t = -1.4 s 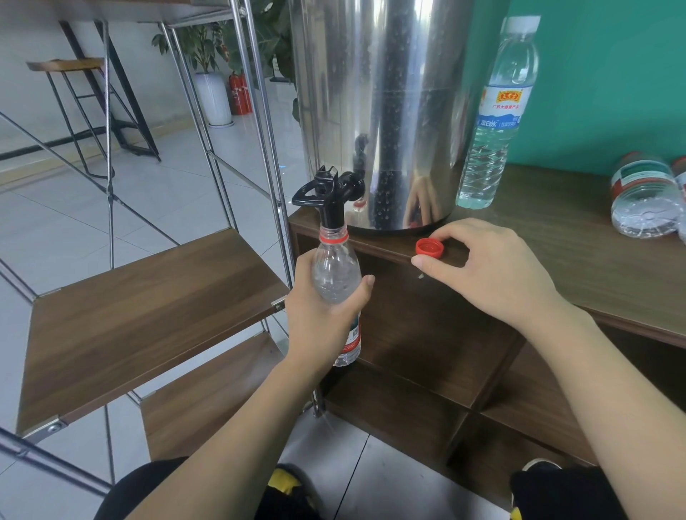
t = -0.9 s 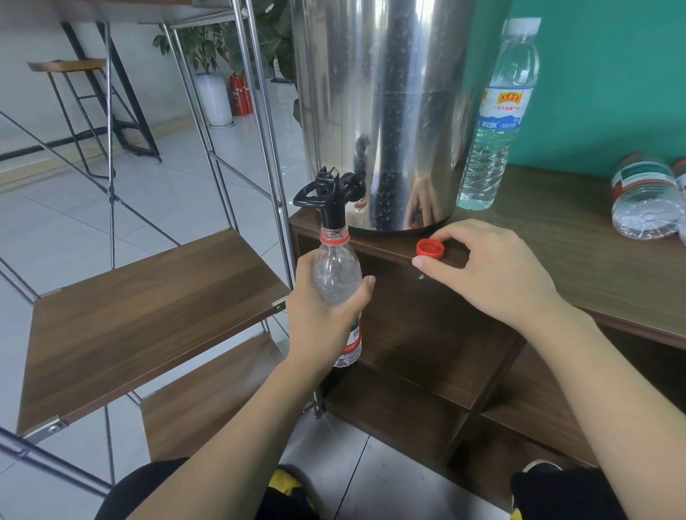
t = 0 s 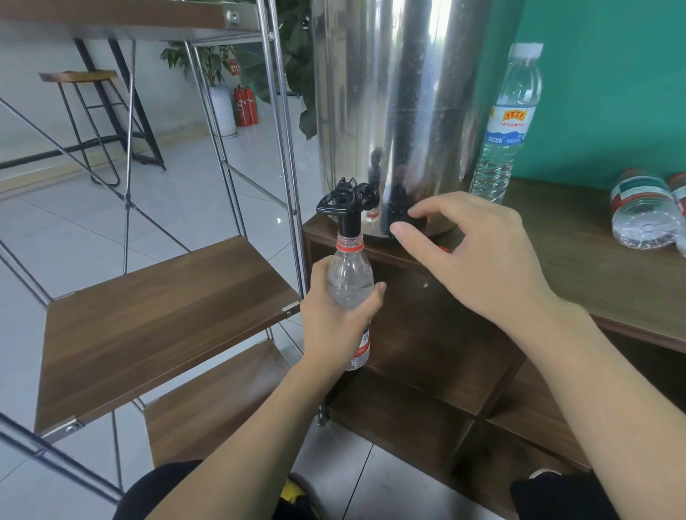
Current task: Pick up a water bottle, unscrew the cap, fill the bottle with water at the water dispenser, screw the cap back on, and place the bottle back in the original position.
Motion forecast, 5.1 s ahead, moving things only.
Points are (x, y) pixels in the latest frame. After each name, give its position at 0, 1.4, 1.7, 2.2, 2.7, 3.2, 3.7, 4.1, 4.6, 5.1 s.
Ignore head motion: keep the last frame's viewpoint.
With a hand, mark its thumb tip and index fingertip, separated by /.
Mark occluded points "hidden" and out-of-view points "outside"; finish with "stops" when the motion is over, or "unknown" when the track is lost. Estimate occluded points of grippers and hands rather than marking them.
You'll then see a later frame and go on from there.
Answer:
clear water bottle with red label: (352, 302) (350, 301) (350, 300) (350, 299) (350, 300) (350, 299) (351, 300) (350, 307) (370, 325) (390, 346)
red bottle cap: hidden hidden hidden hidden hidden (436, 260) (435, 257) (435, 254) (409, 259) (423, 283)
black dispenser tap lever: (336, 202) (338, 204) (337, 204) (338, 203) (336, 199) (343, 160) stops
left hand: (385, 284)/(345, 256) (381, 280)/(344, 254) (381, 280)/(343, 253) (382, 280)/(344, 253) (382, 282)/(344, 254) (382, 283)/(344, 255) (384, 284)/(346, 257) (383, 292)/(344, 265) (410, 319)/(375, 281) (435, 343)/(404, 295)
right hand: (401, 220)/(410, 214) (334, 213)/(341, 197) (336, 215)/(342, 195) (338, 213)/(340, 198) (338, 205)/(341, 196) (351, 142)/(353, 152) (417, 244)/(445, 228) (424, 264)/(429, 243) (403, 279)/(395, 239) (411, 302)/(410, 283)

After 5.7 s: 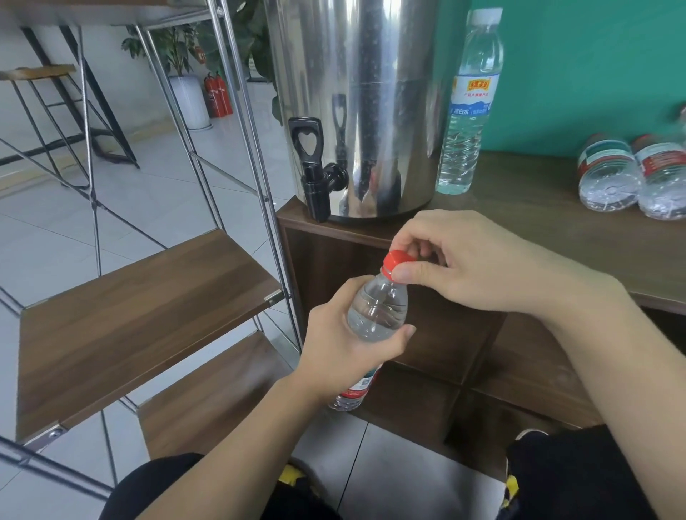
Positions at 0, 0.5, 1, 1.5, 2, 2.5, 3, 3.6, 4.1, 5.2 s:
clear water bottle with red label: (371, 329) (401, 325) (448, 176) (522, 138) (513, 143) (501, 132) (476, 126) (481, 120) stops
red bottle cap: (399, 263) (439, 250) (447, 44) (545, 25) (545, 25) (534, 17) (504, 20) (509, 15) stops
clear water bottle with red label: (608, 174) (608, 174) (608, 174) (608, 174) (608, 174) (608, 174) (608, 174) (614, 159) (566, 170) (512, 207)
red bottle cap: hidden hidden (617, 133) (617, 133) (617, 133) (617, 133) (617, 133) hidden hidden (510, 171)
left hand: (411, 324)/(383, 280) (447, 320)/(415, 271) (509, 140)/(462, 109) (589, 96)/(550, 82) (487, 227)/(463, 187) (450, 242)/(439, 236) (448, 243)/(440, 233) (444, 245)/(438, 234) (446, 243)/(440, 232) (549, 234)/(520, 191)
right hand: (392, 271)/(395, 263) (414, 254)/(460, 266) (522, 240)/(515, 235) (534, 239)/(526, 222) (531, 237)/(532, 221) (470, 214)/(485, 194) (460, 197)/(473, 190) (544, 176)/(567, 156) (518, 208)/(529, 190) (574, 227)/(570, 222)

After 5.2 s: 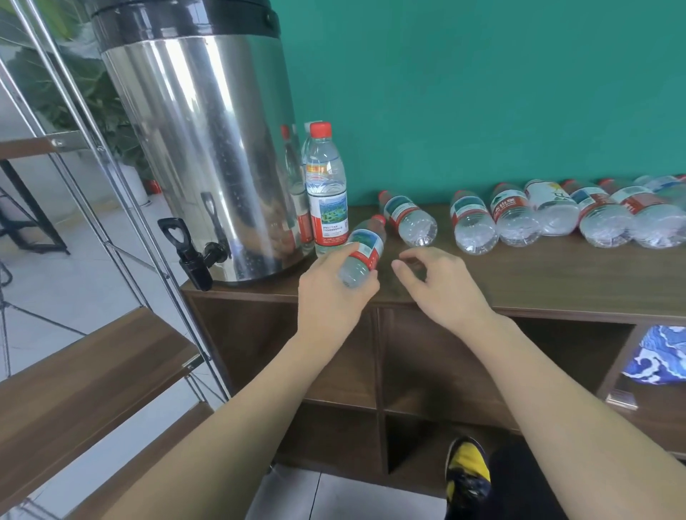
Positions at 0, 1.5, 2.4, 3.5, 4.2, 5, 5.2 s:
black dispenser tap lever: (175, 234) (175, 234) (175, 234) (175, 234) (170, 233) (166, 265) (166, 265)
clear water bottle with red label: (362, 253) (236, 364) (238, 372) (229, 351) (225, 344) stops
red bottle cap: (378, 221) (290, 301) (292, 310) hidden (309, 287) stops
left hand: (377, 271)/(355, 242) (268, 355)/(262, 325) (264, 362)/(264, 336) (250, 326)/(218, 319) (247, 321)/(216, 307) (247, 322)/(220, 307) (247, 321)/(221, 306)
right hand: (397, 263)/(401, 258) (269, 302)/(265, 298) (290, 319)/(266, 303) (231, 263)/(242, 243) (164, 223)/(173, 228) (265, 258)/(268, 257) (290, 269)/(299, 261)

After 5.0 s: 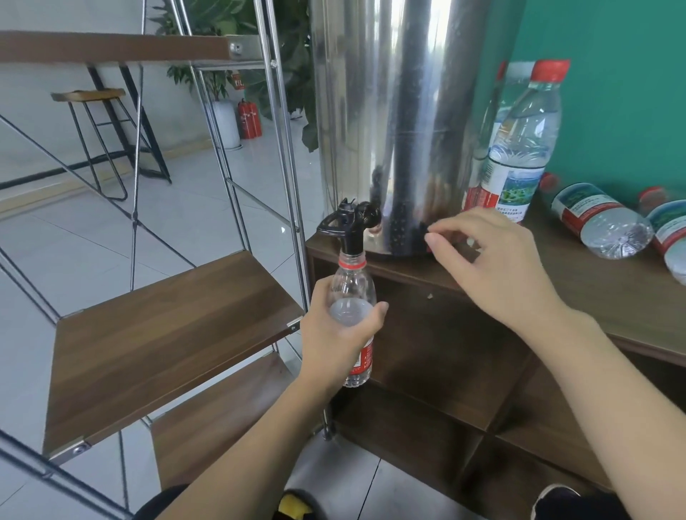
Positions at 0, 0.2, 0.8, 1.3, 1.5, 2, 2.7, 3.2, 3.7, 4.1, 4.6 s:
right hand: (432, 236)/(430, 234) (452, 255)/(458, 246) (447, 280)/(472, 274) (445, 276)/(462, 270) (445, 275)/(462, 271) (444, 275)/(461, 270) (444, 278)/(453, 265) stops

